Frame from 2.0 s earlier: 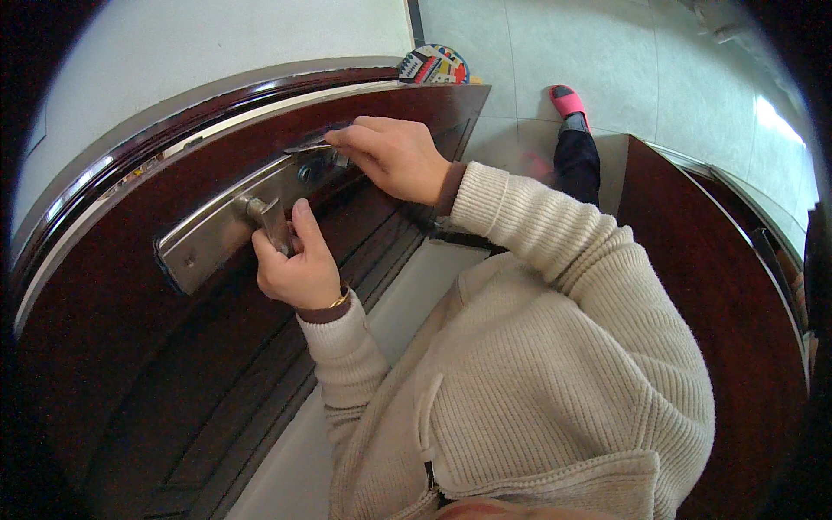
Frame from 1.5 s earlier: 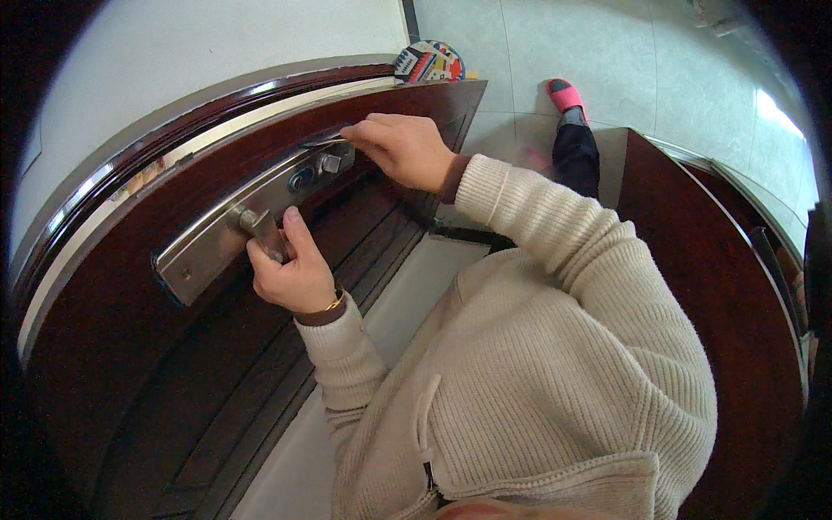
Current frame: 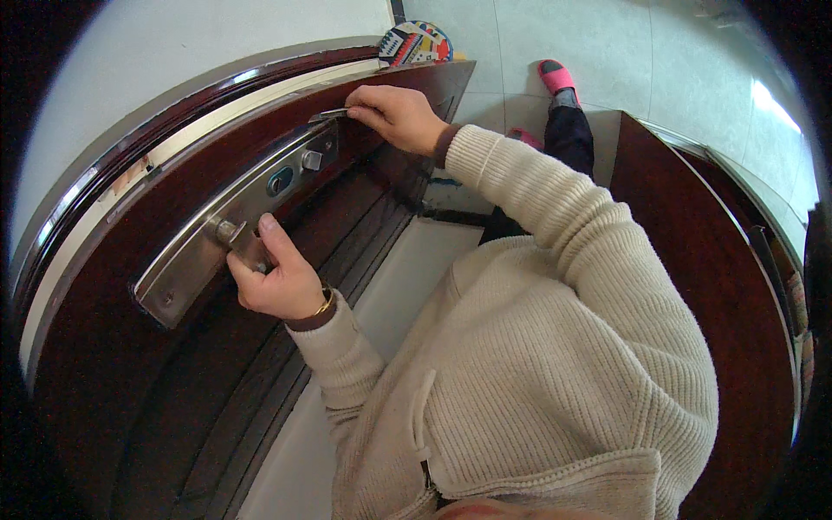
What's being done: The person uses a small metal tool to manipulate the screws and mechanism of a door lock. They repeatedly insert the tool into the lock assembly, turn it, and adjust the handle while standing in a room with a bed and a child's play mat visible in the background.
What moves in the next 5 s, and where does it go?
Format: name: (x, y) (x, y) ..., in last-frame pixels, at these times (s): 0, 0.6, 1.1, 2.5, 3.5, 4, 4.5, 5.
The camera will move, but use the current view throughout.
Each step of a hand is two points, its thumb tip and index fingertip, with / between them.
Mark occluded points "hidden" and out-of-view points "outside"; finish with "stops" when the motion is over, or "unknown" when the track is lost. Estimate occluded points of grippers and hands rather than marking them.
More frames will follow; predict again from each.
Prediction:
small metal blade tool: (329, 114) (322, 116) (329, 116) (299, 129) (303, 126) (266, 151) (283, 87) (366, 128)
right hand: (352, 113)/(352, 106) (343, 113)/(343, 105) (347, 114)/(348, 107) (324, 120)/(328, 111) (323, 124)/(328, 115) (292, 143)/(296, 131) (302, 95)/(301, 100) (378, 144)/(377, 137)

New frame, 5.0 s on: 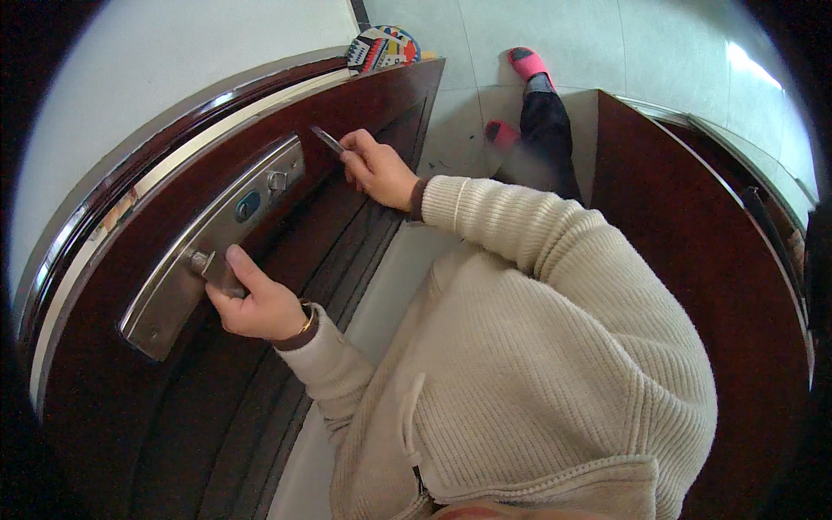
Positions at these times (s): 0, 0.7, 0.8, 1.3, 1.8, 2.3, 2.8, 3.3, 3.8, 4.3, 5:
small metal blade tool: (330, 142) (300, 159) (299, 159) (301, 188) (319, 170) (290, 156) (332, 120) (301, 149) (300, 156) (360, 110) (316, 186)
left hand: (230, 244)/(225, 254) (215, 247)/(205, 252) (214, 248)/(202, 251) (211, 248)/(197, 254) (210, 252)/(195, 255) (217, 249)/(200, 253) (217, 248)/(200, 253) (218, 248)/(202, 254) (218, 249)/(201, 253) (215, 250)/(202, 256) (230, 247)/(207, 258)
right hand: (344, 156)/(343, 149) (309, 177)/(314, 167) (310, 177)/(315, 166) (312, 208)/(316, 197) (316, 189)/(322, 176) (296, 177)/(297, 166) (328, 147)/(333, 143) (298, 175)/(299, 161) (298, 169)/(298, 161) (342, 131)/(350, 137) (333, 196)/(334, 183)

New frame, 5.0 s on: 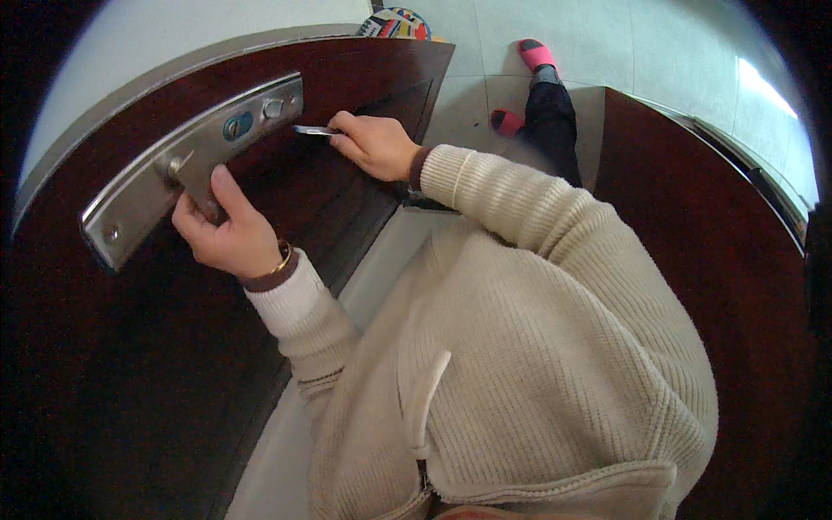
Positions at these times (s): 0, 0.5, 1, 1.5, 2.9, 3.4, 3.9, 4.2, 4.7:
small metal blade tool: (316, 131) (336, 158) (362, 208) (192, 149) (100, 174) (85, 180) (69, 207) (69, 212) (70, 226)
dark red wooden door with metal lock and handle: (175, 312) (175, 322) (158, 345) (158, 345) (158, 345) (158, 345) (153, 358) (155, 365) (151, 366)
left hand: (220, 166)/(194, 182) (248, 223)/(210, 248) (315, 226)/(306, 226) (215, 289)/(208, 289) (117, 225)/(108, 238) (114, 222)/(96, 231) (100, 257)/(43, 307) (105, 270)/(33, 321) unknown
right hand: (333, 141)/(335, 131) (352, 168)/(358, 164) (376, 226)/(370, 206) (225, 139)/(177, 144) (100, 114)/(77, 150) (77, 115)/(64, 155) (50, 162)/(42, 173) (51, 167)/(40, 185) (51, 186)/(40, 203)

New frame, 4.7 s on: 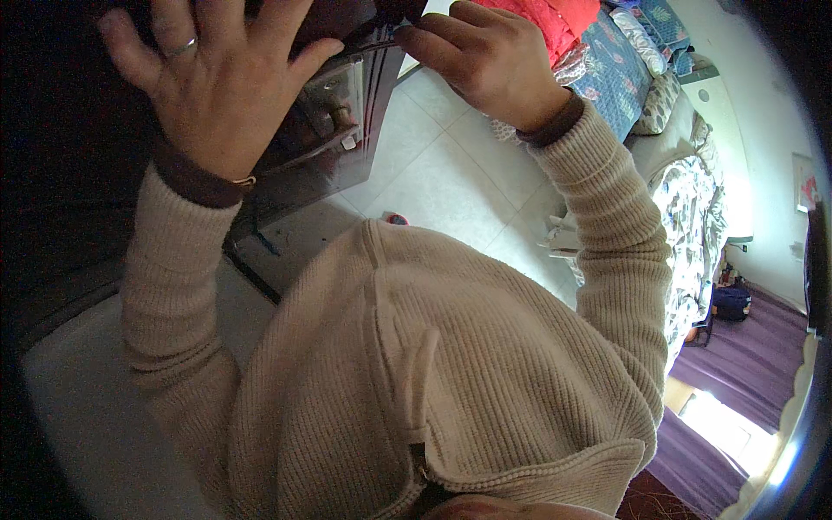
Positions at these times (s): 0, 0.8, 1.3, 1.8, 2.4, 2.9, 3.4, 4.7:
small metal blade tool: (370, 48) (357, 46) (350, 53) (358, 44) (355, 43) (346, 52) (334, 52) (390, 40)
dark red wooden door with metal lock and handle: (140, 136) (134, 124) (172, 107) (174, 117) (163, 184) stops
left hand: (243, 26)/outside (227, 25)/outside (277, 10)/outside (240, 64)/(240, 24) (234, 70)/(249, 26) (231, 73)/(243, 30) (230, 70)/(251, 26) (222, 94)/(236, 62)
right hand: (425, 57)/(423, 40) (403, 58)/(407, 43) (390, 58)/(391, 40) (408, 57)/(397, 34) (400, 57)/(383, 42) (405, 57)/(380, 39) (388, 51)/(376, 44) (429, 39)/(403, 22)

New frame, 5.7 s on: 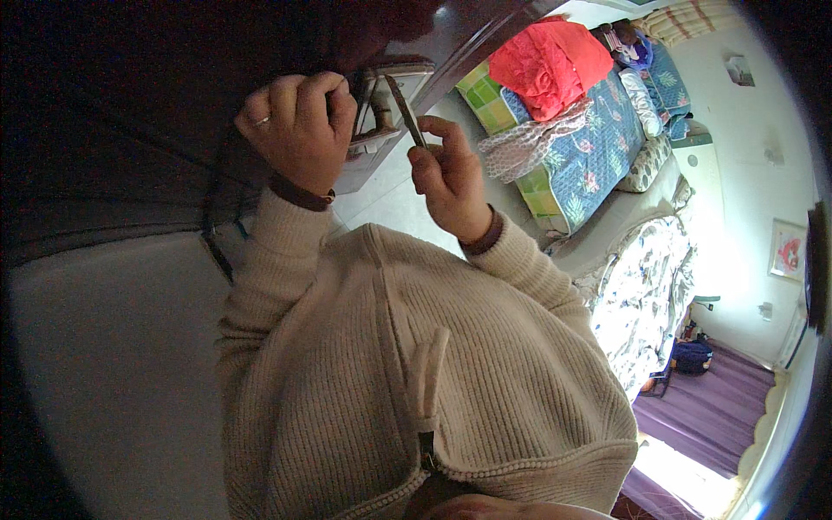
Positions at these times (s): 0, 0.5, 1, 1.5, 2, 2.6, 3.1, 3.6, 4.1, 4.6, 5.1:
small metal blade tool: (407, 114) (374, 110) (376, 103) (377, 102) (385, 130) (371, 149) (318, 115) (326, 108) (341, 101) (334, 118) (329, 128)
dark red wooden door with metal lock and handle: (208, 110) (208, 110) (208, 110) (208, 110) (208, 110) (208, 110) (205, 130) (215, 121) (215, 122) (210, 129) (223, 130)
left hand: (346, 82)/(338, 82) (327, 89)/(325, 83) (323, 84)/(325, 73) (307, 85)/(310, 69) (315, 100)/(319, 87) (370, 167)/(362, 154) (306, 145)/(298, 124) (303, 135)/(296, 120) (310, 125)/(308, 111) (304, 143)/(298, 131) (300, 160)/(296, 143)
right hand: (418, 149)/(414, 123) (380, 136)/(371, 163) (377, 130)/(365, 154) (375, 132)/(364, 154) (390, 155)/(375, 168) (359, 187)/(355, 177) (526, 48)/(546, 30) (529, 34)/(499, 18) (528, 43)/(498, 24) (540, 39)/outside (546, 42)/outside

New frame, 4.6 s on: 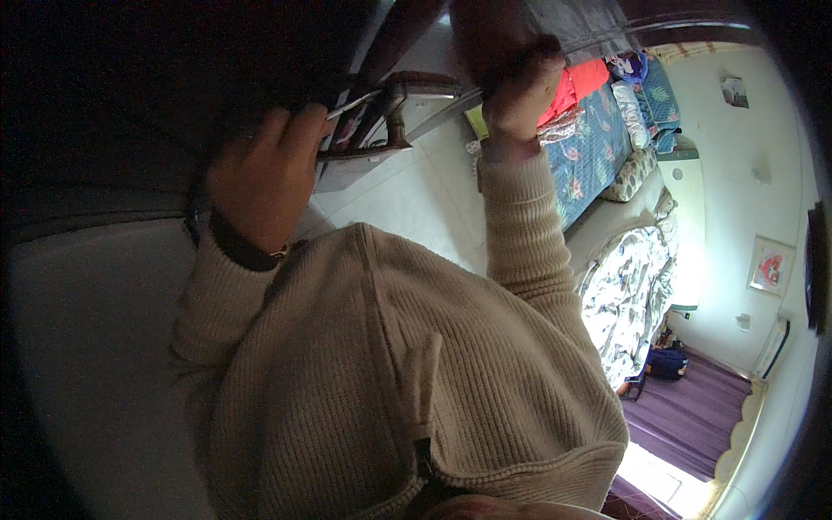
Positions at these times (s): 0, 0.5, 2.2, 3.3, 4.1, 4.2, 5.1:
small metal blade tool: (350, 105) (344, 115) (342, 101) (345, 94) (371, 128) (371, 124) (386, 117)
dark red wooden door with metal lock and handle: (218, 104) (235, 105) (219, 118) (210, 119) (221, 125) (220, 127) (230, 122)
left hand: (315, 128)/(312, 115) (310, 146)/(309, 127) (309, 134)/(310, 119) (324, 131)/(325, 113) (360, 156)/(377, 160) (362, 154)/(379, 162) (372, 141)/(376, 176)
right hand: (563, 53)/(536, 10) (578, 59)/outside (554, 32)/outside (546, 35)/(513, 5) (548, 46)/(516, 10) (551, 48)/(523, 6) (549, 36)/outside

